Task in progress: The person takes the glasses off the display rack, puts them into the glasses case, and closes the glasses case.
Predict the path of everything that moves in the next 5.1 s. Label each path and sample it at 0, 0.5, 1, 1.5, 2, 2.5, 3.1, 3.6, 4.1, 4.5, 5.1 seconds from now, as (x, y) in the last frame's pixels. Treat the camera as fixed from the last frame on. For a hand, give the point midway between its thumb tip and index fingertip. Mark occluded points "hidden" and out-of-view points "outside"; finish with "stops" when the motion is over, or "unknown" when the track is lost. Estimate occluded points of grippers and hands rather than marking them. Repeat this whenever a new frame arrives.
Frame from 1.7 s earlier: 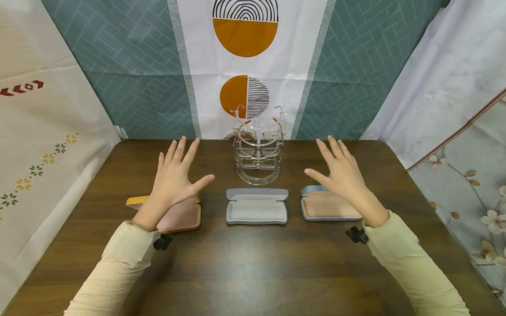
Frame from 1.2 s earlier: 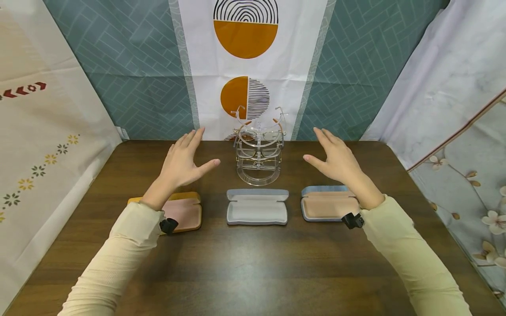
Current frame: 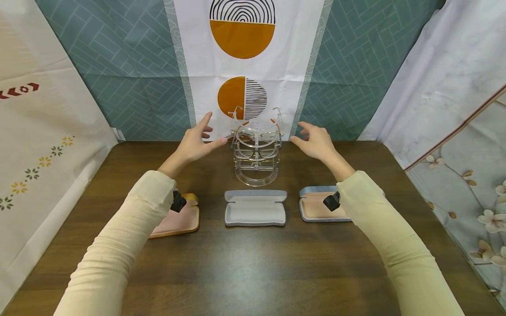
gold wire-frame glasses: (257, 136) (257, 136) (257, 136) (257, 136) (256, 134) (257, 135) (257, 137) (256, 141) (256, 146) (257, 150) (256, 159)
left hand: (215, 125) (218, 121) (223, 120) (228, 121) (228, 124) (228, 124) (227, 127) (225, 131) (224, 135) (223, 139) (223, 147)
right hand: (293, 129) (285, 128) (282, 125) (280, 125) (279, 124) (280, 123) (281, 126) (282, 129) (284, 133) (285, 138) (287, 147)

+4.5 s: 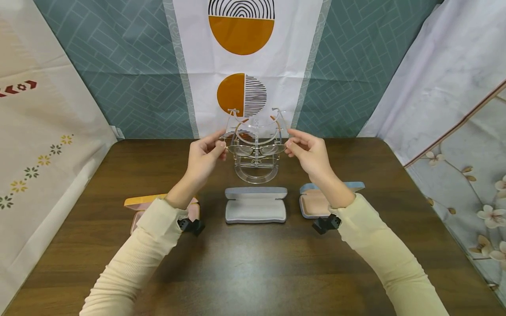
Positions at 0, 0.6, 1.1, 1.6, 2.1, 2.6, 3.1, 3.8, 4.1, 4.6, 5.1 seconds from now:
gold wire-frame glasses: (257, 147) (256, 156) (257, 163) (257, 171) (257, 179) (256, 184) (257, 188) stops
left hand: (223, 137) (222, 144) (222, 152) (222, 160) (221, 168) (222, 175) (223, 180) (226, 185) stops
right hand: (285, 136) (287, 144) (287, 152) (287, 160) (286, 168) (284, 174) (285, 178) stops

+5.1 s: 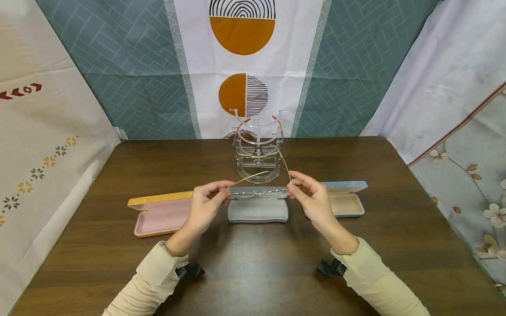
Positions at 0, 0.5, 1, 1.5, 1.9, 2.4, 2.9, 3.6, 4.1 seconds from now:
right hand: (287, 180) (287, 180) (287, 181) (285, 182) (284, 183) (282, 184) (281, 185) (281, 187) (274, 189)

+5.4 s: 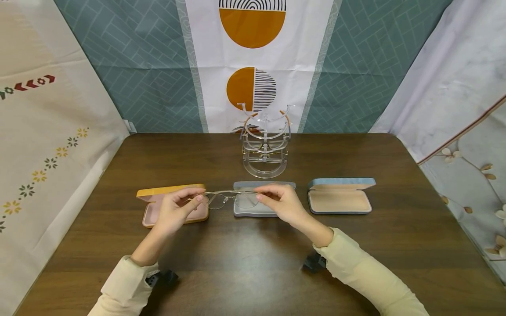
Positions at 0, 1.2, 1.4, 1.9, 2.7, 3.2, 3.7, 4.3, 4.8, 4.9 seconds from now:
gold wire-frame glasses: (229, 197) (198, 204) (192, 204) (184, 203) (178, 202) (177, 205) (175, 209) stops
left hand: (200, 195) (170, 203) (165, 203) (155, 202) (148, 202) (148, 204) (148, 207) stops
right hand: (253, 195) (222, 199) (218, 199) (208, 196) (200, 195) (199, 198) (196, 202) stops

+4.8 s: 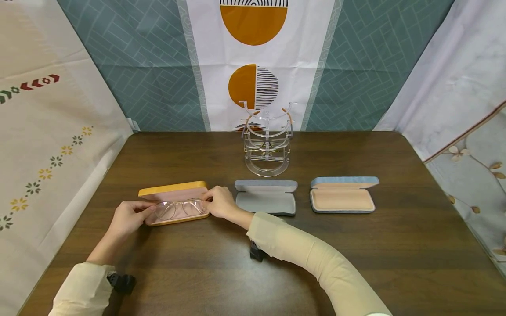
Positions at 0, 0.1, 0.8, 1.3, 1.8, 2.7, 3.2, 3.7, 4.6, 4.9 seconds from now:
left hand: (153, 208) (152, 207) (147, 205) (137, 197) (141, 186) (148, 192) (150, 195) (149, 199) (150, 211) (148, 207)
right hand: (198, 201) (199, 202) (203, 199) (201, 185) (196, 181) (194, 187) (196, 191) (195, 195) (200, 207) (200, 206)

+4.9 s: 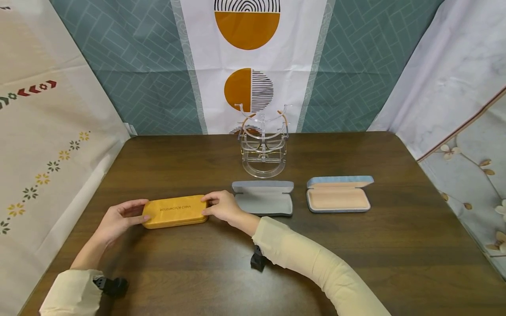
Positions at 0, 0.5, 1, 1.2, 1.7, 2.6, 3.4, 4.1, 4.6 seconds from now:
left hand: (146, 210) (142, 199) (149, 195) (153, 195) (168, 194) (187, 188) (201, 170) (216, 156) (223, 147)
right hand: (198, 208) (200, 201) (199, 201) (199, 201) (210, 201) (230, 195) (255, 173) (272, 155) (279, 145)

